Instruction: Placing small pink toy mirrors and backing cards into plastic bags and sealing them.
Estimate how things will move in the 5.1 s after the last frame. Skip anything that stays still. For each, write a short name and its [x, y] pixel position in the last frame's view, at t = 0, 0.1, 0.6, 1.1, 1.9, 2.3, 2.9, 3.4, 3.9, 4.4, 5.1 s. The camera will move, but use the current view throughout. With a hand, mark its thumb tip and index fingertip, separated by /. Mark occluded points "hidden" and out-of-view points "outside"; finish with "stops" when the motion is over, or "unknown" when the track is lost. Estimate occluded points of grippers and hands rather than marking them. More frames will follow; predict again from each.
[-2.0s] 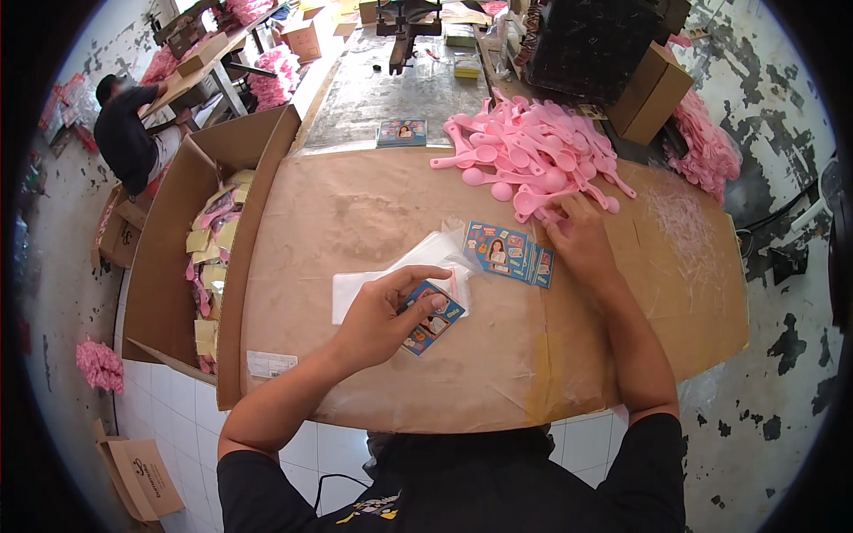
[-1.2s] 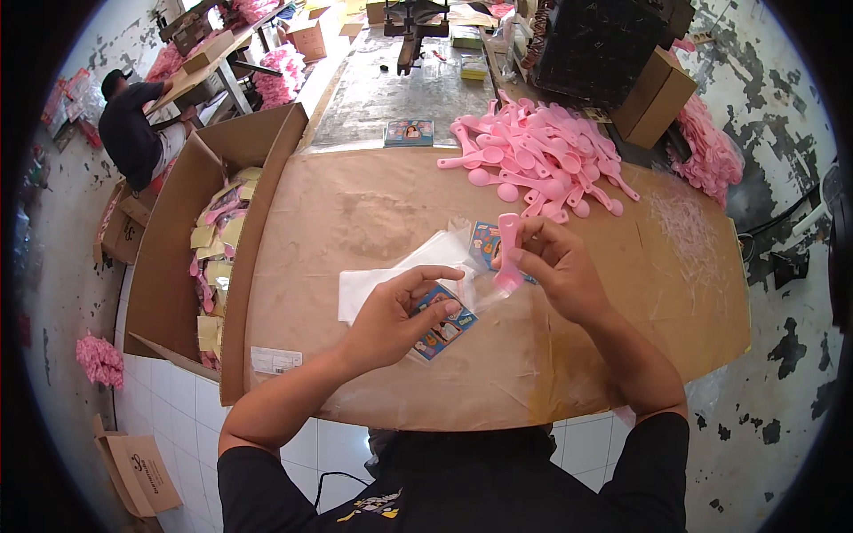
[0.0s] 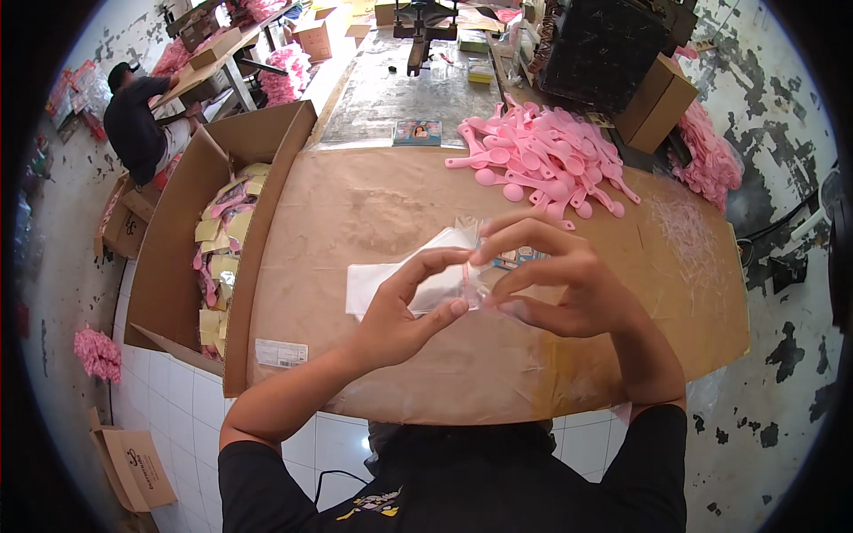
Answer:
blue printed card with yellow back: [468, 328] [471, 328] [488, 327] [467, 352] [475, 325] [469, 318] [477, 313] [477, 314] [473, 299] [275, 157] hidden
clear plastic bag: [477, 290] [506, 286] [480, 308] [467, 341] [475, 317] [470, 314] [477, 310] [477, 313] [473, 303] [283, 156] hidden
pink plastic toy mirror: [485, 297] [511, 301] [478, 304] [459, 357] [467, 331] [463, 323] [471, 322] [473, 324] [473, 315] [301, 152] hidden
left hand: [462, 298]/[467, 257] [465, 316]/[477, 262] [466, 305]/[478, 278] [459, 310]/[464, 273] [458, 278]/[468, 267] [449, 275]/[460, 274] [449, 280]/[459, 270] [445, 279]/[459, 272] [444, 276]/[452, 259] [312, 202]/[322, 170] [445, 309]/[446, 298]
right hand: [509, 309]/[500, 302] [513, 285]/[506, 278] [499, 276]/[494, 259] [475, 294]/[479, 273] [704, 250]/[705, 233] [548, 282]/[543, 242] [500, 280]/[489, 275] [501, 286]/[491, 277] [497, 296]/[485, 277] [536, 251]/[534, 228] [522, 258]/[527, 223]

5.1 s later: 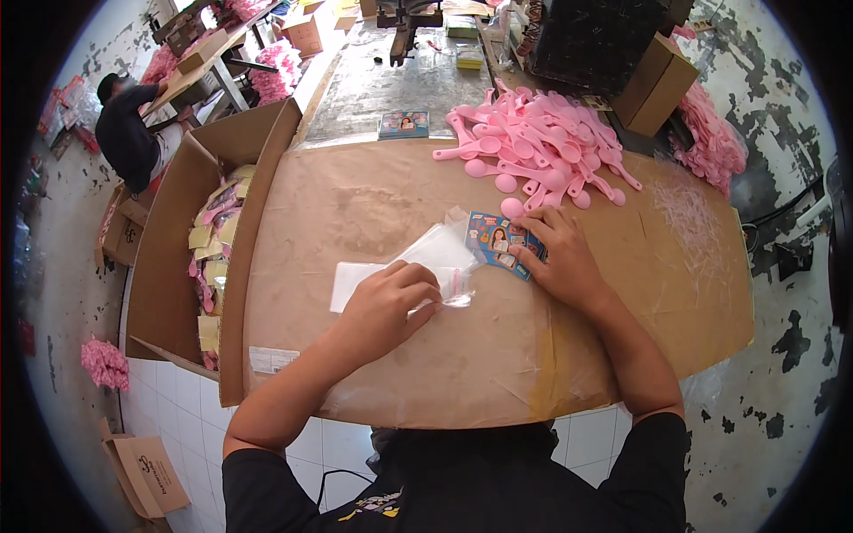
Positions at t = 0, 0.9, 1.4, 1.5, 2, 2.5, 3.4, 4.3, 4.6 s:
blue printed card with yellow back: [498, 240] [489, 280] [461, 314] [462, 314] [448, 306] [429, 312] [432, 324] [428, 350] [425, 366]
clear plastic bag: [407, 286] [419, 294] [446, 308] [452, 310] [455, 299] [443, 298] [446, 311] [474, 294] [444, 318]
pink plastic toy mirror: [528, 211] [533, 212] [533, 212] [533, 212] [533, 212] [537, 211] [491, 279] [479, 310] [428, 325]
left hand: [436, 309]/[436, 299] [438, 291]/[434, 249] [447, 315]/[450, 260] [451, 319]/[456, 265] [450, 308]/[448, 256] [442, 298]/[445, 254] [445, 312]/[452, 283] [448, 333]/[468, 271] [449, 315]/[458, 273]
right hand: [515, 252]/[520, 215] [510, 269]/[502, 245] [484, 304]/[465, 281] [479, 307]/[467, 272] [480, 302]/[478, 279] [559, 219]/[559, 202] [522, 258]/[520, 230] [494, 285]/[494, 276] [478, 279]/[478, 265]

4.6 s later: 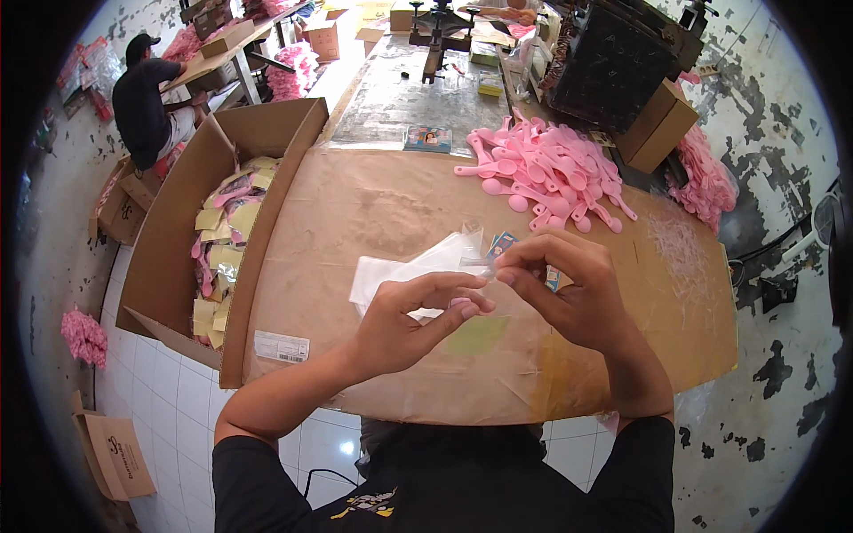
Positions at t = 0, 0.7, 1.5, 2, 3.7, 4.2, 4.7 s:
blue printed card with yellow back: [475, 334] [459, 340] [468, 318] [477, 314] [442, 241] hidden hidden
clear plastic bag: [475, 306] [462, 319] [467, 302] [477, 305] [444, 245] hidden hidden
blue printed card with yellow back: [504, 247] [504, 247] [504, 247] [504, 247] [504, 247] [519, 258] [493, 304]
left hand: [470, 310]/[482, 273] [470, 313]/[478, 262] [449, 275]/[458, 243] [456, 278]/[461, 245] [404, 244]/[408, 228] [444, 325]/[449, 303] [448, 300]/[442, 295]
right hand: [504, 276]/[506, 264] [515, 242]/[517, 230] [592, 265]/[589, 234] [495, 285]/[486, 270] [515, 275]/[507, 257] [531, 265]/[535, 236] [505, 297]/[501, 285]

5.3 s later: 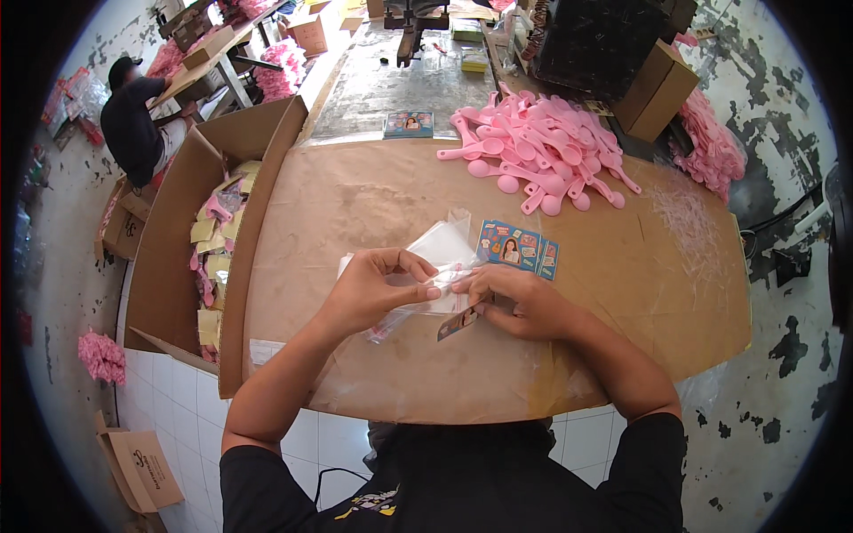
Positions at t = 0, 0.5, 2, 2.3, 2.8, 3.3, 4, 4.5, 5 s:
blue printed card with yellow back: [461, 320] [489, 257] [480, 276] [462, 311] [443, 315] [437, 311] [444, 315] [451, 329] [440, 329]
clear plastic bag: [420, 280] [406, 247] [415, 290] [444, 307] [453, 306] [447, 299] [454, 303] [458, 317] [447, 314]
pink plastic toy mirror: hidden hidden [535, 197] [535, 197] [535, 197] [542, 209] [512, 256] [476, 291] [432, 329]
left hand: [435, 288]/[425, 284] [408, 247]/[398, 228] [437, 285]/[426, 227] [450, 305]/[449, 246] [451, 308]/[455, 259] [447, 297]/[454, 263] [453, 301]/[459, 271] [462, 305]/[470, 285] [452, 288]/[463, 272]
right hand: [489, 307]/[480, 302] [500, 270]/[495, 250] [500, 269]/[495, 250] [478, 299]/[466, 283] [480, 302]/[473, 284] [547, 220]/[535, 199] [536, 225]/[519, 209] [510, 265]/[496, 231] [502, 269]/[475, 233]

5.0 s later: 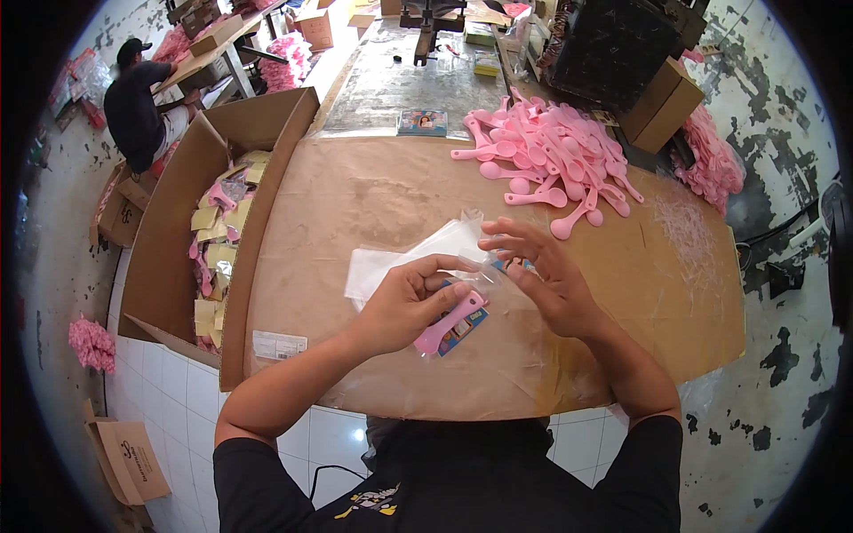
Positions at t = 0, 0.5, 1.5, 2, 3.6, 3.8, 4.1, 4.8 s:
blue printed card with yellow back: [456, 324] [452, 338] [476, 318] [460, 337] [458, 331] [458, 318] [468, 314] [473, 311]
clear plastic bag: [458, 310] [456, 316] [473, 292] [461, 320] [462, 315] [460, 302] [469, 304] [474, 305]
pink plastic toy mirror: [449, 322] [445, 335] [473, 284] [463, 304] hidden hidden [474, 320] [480, 308]
left hand: [464, 284]/[474, 269] [469, 298]/[482, 283] [468, 294]/[476, 246] [457, 301]/[459, 251] [459, 287]/[468, 251] [449, 272]/[457, 250] [455, 271]/[465, 261] [439, 287]/[463, 272]
right hand: [516, 267]/[492, 231] [522, 290]/[510, 281] [502, 262]/[494, 251] [476, 274]/[475, 253] [719, 259]/[722, 238] [686, 249]/[688, 221] [499, 286]/[490, 252] [504, 274]/[492, 269]

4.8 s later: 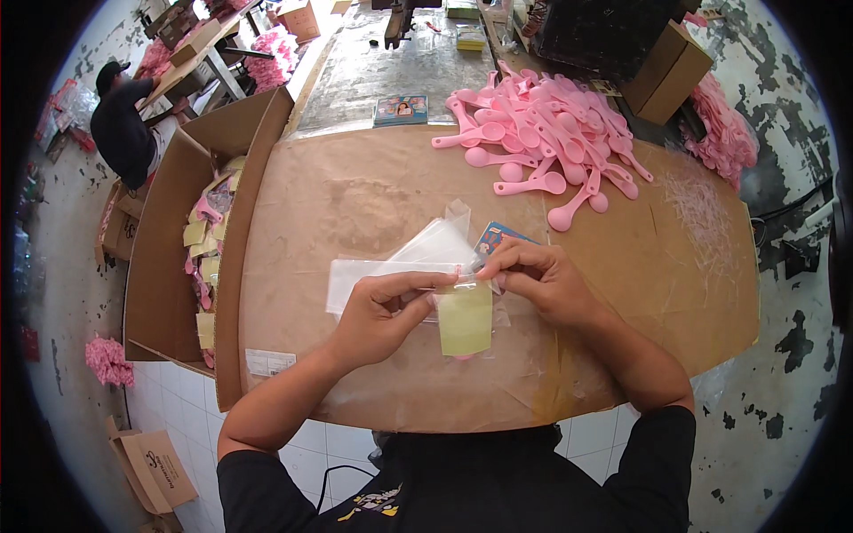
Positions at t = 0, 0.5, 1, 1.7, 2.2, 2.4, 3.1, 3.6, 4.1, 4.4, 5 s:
blue printed card with yellow back: [464, 320] [464, 316] [460, 298] hidden hidden hidden hidden hidden hidden hidden hidden
pink plastic toy mirror: [462, 328] [462, 328] [460, 311] hidden hidden hidden hidden hidden hidden hidden hidden
blue printed card with yellow back: [500, 241] [500, 241] [500, 241] [510, 259] [516, 240] [519, 242] [500, 279] [489, 294] [494, 310] [487, 310] [448, 332]
clear plastic bag: hidden hidden hidden [406, 292] [413, 288] [417, 284] [432, 300] [432, 307] [439, 308] [444, 307] [452, 316]
left hand: [426, 295]/[451, 277] [434, 285]/[450, 269] [428, 269]/[436, 242] [433, 313]/[442, 285] [430, 311]/[430, 301] [417, 300]/[420, 289] [433, 291]/[428, 241] [436, 296]/[435, 245] [436, 295]/[429, 242] [443, 308]/[441, 250] [441, 299]/[435, 245]
right hand: [497, 276]/[483, 272] [489, 281]/[476, 264] [484, 291]/[472, 268] [526, 247]/[531, 223] [531, 233]/[535, 215] [536, 226]/[539, 209] [515, 260]/[511, 234] [508, 272]/[497, 252] [505, 286]/[490, 275] [498, 288]/[482, 274] [473, 311]/[473, 280]

